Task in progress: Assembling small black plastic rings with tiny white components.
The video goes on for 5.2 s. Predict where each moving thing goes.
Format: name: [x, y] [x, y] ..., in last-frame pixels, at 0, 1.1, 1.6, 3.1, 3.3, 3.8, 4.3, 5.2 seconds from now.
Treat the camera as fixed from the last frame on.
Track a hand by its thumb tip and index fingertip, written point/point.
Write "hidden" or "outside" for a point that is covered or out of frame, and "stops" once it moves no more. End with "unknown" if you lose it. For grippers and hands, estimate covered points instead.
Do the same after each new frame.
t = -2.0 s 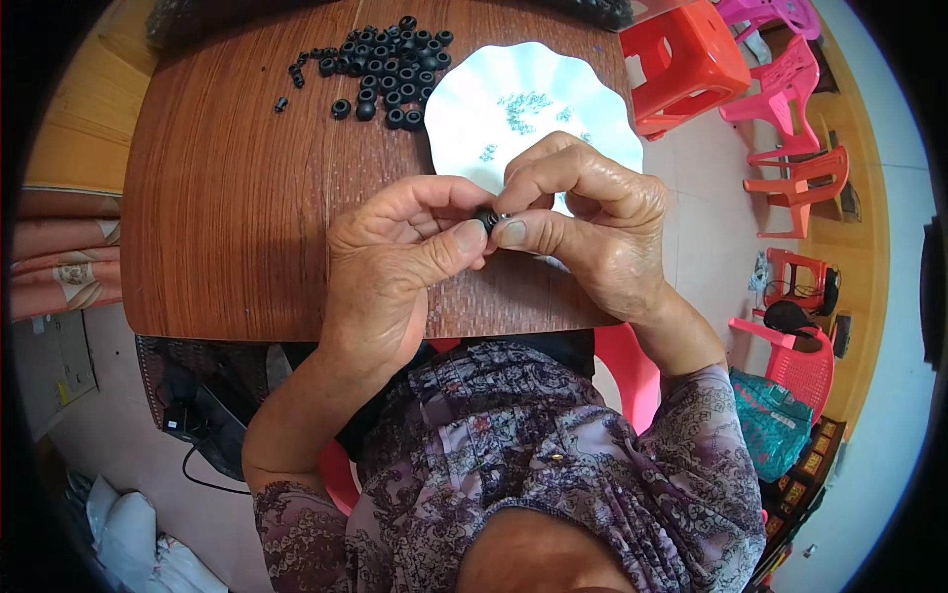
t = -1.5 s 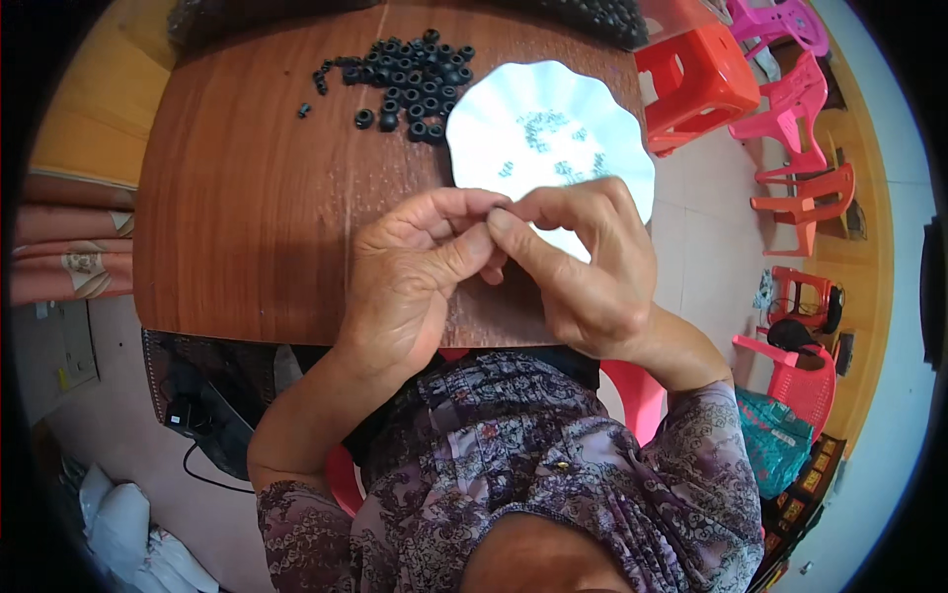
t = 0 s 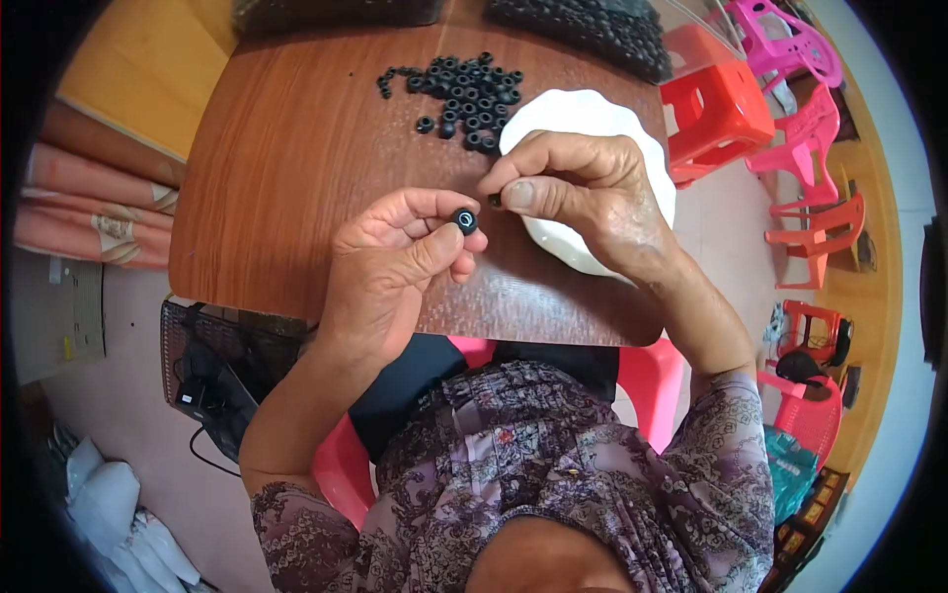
black plastic ball-shaped ring: [465, 221] [556, 234] [555, 237] [546, 236] [542, 231] [538, 230] [534, 226] hidden
small black plastic plunger: [495, 199] [582, 231] [579, 232] [560, 237] [555, 230] [550, 229] [546, 224] hidden
left hand: [451, 229]/[461, 204] [553, 241]/[550, 218] [548, 243]/[545, 223] [532, 224]/[535, 220] [531, 222]/[535, 218] [523, 222]/[531, 220] [526, 219]/[536, 222] outside
right hand: [504, 191]/[491, 183] [577, 239]/[582, 223] [571, 243]/[576, 220] [542, 257]/[562, 219] [536, 252]/[558, 210] [535, 249]/[549, 213] [529, 250]/[547, 209] [612, 163]/[611, 138]

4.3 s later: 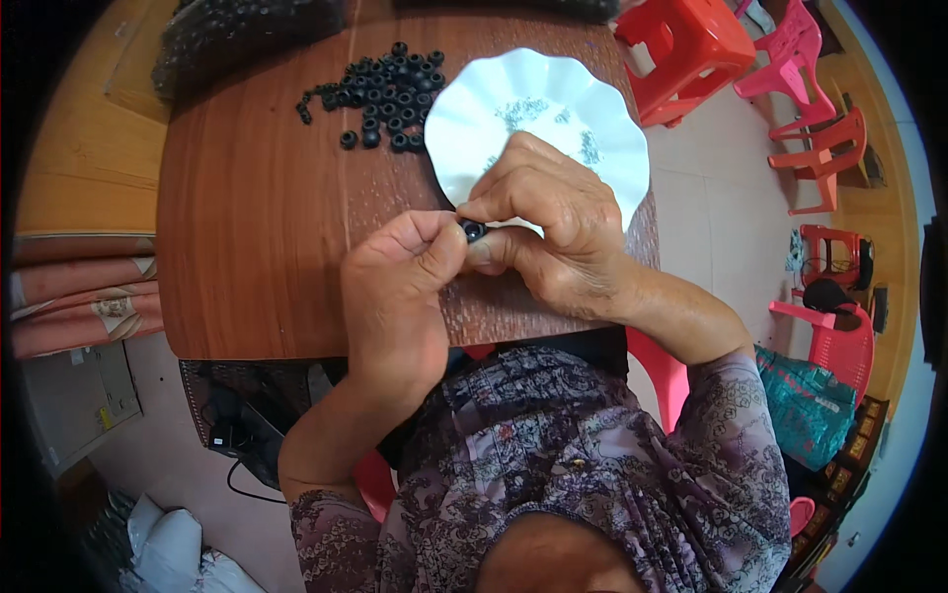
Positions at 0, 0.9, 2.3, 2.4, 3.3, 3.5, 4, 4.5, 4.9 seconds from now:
black plastic ball-shaped ring: [348, 139] [348, 139] [386, 214] [391, 224] hidden hidden [497, 206] [495, 187] [465, 178]
left hand: [459, 225]/[475, 223] outside [367, 204]/[392, 187] [375, 216]/[397, 198] [524, 197]/[522, 186] [520, 184]/[513, 185] [518, 166]/[514, 205] [526, 145]/[504, 190] [463, 132]/[497, 168]
right hand: [475, 255]/[477, 210] [552, 133]/[544, 105] [552, 192]/[533, 184] [551, 189]/[533, 184] [542, 204]/[544, 191] [546, 192]/[554, 180] [552, 192]/[565, 178] [558, 202]/[560, 187] [559, 192]/[567, 178]

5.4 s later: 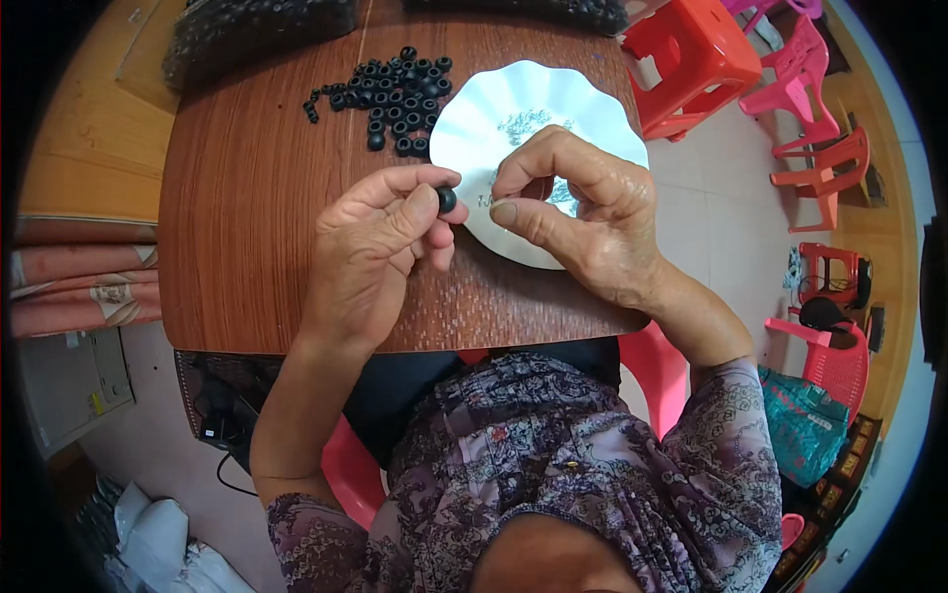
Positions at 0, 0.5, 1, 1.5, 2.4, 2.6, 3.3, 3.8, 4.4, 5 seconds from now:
black plastic ball-shaped ring: [443, 199] [431, 206] [421, 207] [418, 213] [379, 184] [349, 186] [307, 206] [381, 214] [456, 205] [464, 197]
small black plastic plunger: [313, 116] [313, 116] [313, 116] [313, 116] [313, 116] [313, 116] [341, 155] [379, 206] [461, 204] [469, 193]
tiny silver spring: [487, 200] [462, 203] [465, 201] [436, 216] [365, 188] [352, 184] [308, 204] [384, 212] hidden hidden
left hand: [423, 188]/[452, 173] [417, 201]/[442, 181] [401, 201]/[428, 187] [407, 214]/[420, 195] [368, 188]/[388, 174] [335, 192]/[351, 181] [296, 212]/[308, 197] [360, 220]/[377, 200] [439, 208]/[456, 186] [450, 200]/[466, 181]
right hand: [501, 214]/[504, 193] [474, 218]/[479, 197] [476, 218]/[481, 193] [453, 228]/[456, 208] [410, 215]/[377, 182] [383, 177]/[357, 156] [330, 140]/[322, 134] [397, 200]/[391, 181] [481, 213]/[474, 190] [487, 197]/[476, 179]

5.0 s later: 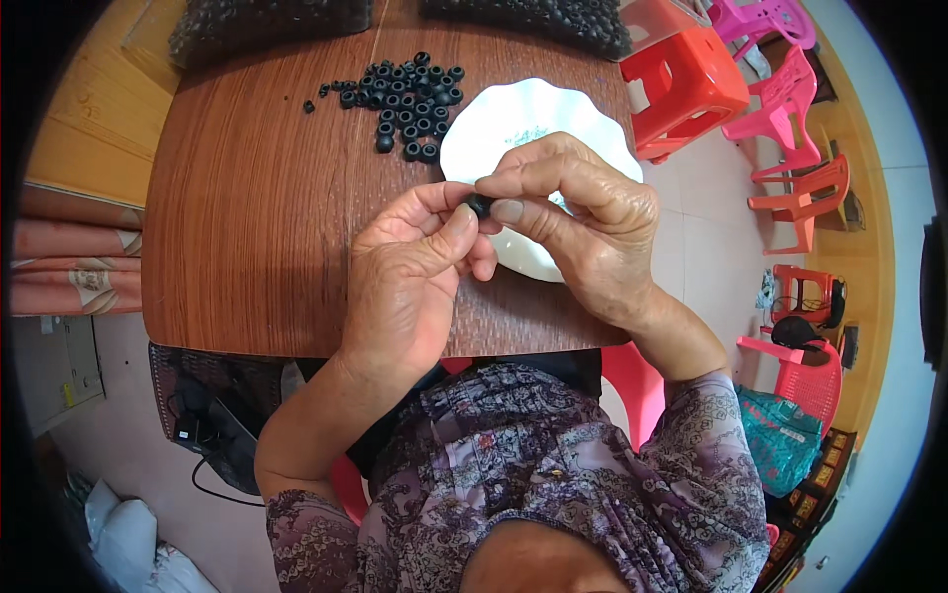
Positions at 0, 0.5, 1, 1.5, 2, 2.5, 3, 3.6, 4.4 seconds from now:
small black plastic plunger: [487, 203] [491, 183] [501, 190] hidden hidden hidden hidden hidden hidden
left hand: [463, 208]/[477, 191] [468, 194]/[477, 183] [475, 205]/[488, 194] [480, 203]/[488, 194] [449, 181]/[442, 161] outside [302, 116]/[307, 87] [448, 198]/[460, 182] [295, 152]/[295, 133]
right hand: [499, 208]/[492, 189] [490, 215]/[503, 170] [501, 218]/[511, 183] [500, 217]/[507, 192] [467, 214]/[460, 152] [557, 160]/[554, 126] [542, 188]/[527, 178] [532, 196]/[510, 190] [552, 214]/[542, 205]

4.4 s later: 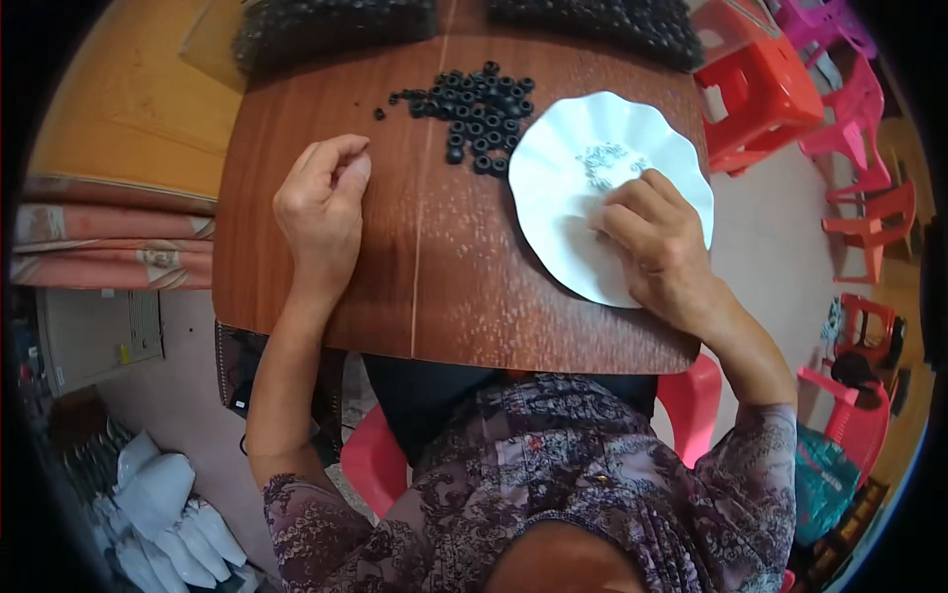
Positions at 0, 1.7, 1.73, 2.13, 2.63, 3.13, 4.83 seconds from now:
black plastic ball-shaped ring: [418, 108] [479, 186] [482, 188] [515, 185] [505, 174] [522, 206] [489, 235]
tiny silver spring: hidden hidden hidden hidden hidden [556, 216] [492, 232]
left hand: [365, 160]/[365, 141] [461, 188]/[475, 165] [466, 190]/[481, 166] [503, 189]/[514, 163] [492, 167]/[513, 169] [499, 191]/[529, 188] [474, 236]/[487, 219]
right hand: [618, 233]/[608, 224] [522, 197]/[511, 185] [521, 196]/[510, 183] [532, 205]/[521, 191] [588, 203]/[582, 192] [568, 229]/[577, 209] [609, 195]/[598, 182]

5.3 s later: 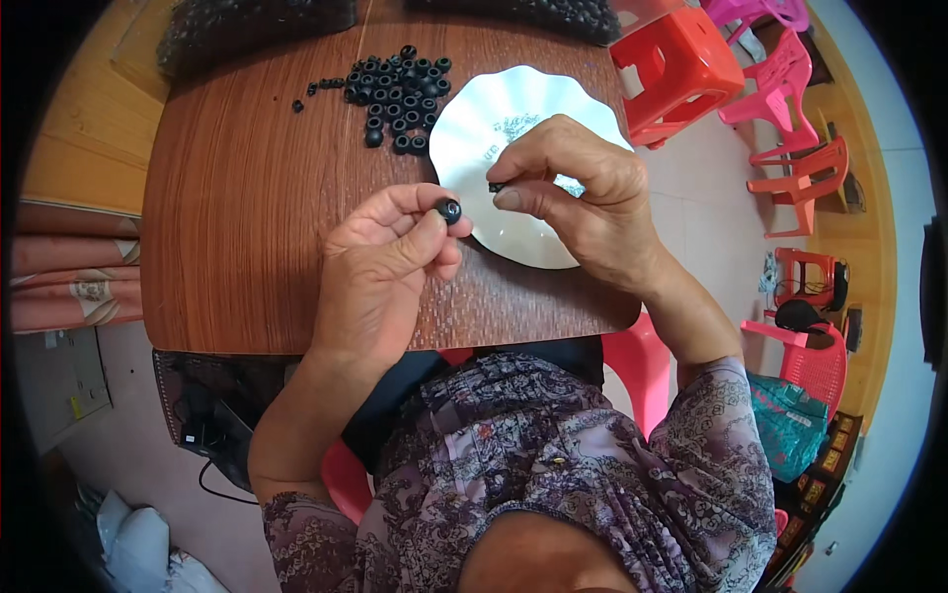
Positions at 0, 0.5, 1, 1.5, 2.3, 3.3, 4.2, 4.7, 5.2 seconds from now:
black plastic ball-shaped ring: [447, 211] [466, 211] [481, 211] [489, 210] [496, 201] [493, 207] hidden hidden hidden
small black plastic plunger: [498, 187] [484, 200] [494, 205] [499, 205] [500, 187] hidden hidden hidden hidden
tiny silver spring: [450, 209] [470, 209] hidden hidden hidden hidden hidden hidden hidden
left hand: [432, 214]/[444, 194] [449, 215]/[460, 194] [465, 213]/[476, 196] [476, 213]/[482, 194] [481, 200]/[494, 187] [464, 204]/[479, 196] outside unknown
right hand: [505, 196]/[504, 178] [493, 215]/[494, 189] [503, 216]/[499, 192] [510, 208]/[502, 189] [497, 213]/[503, 168] [486, 219]/[499, 174] [524, 180]/[528, 129] [560, 160]/[548, 147] [525, 164]/[513, 147]

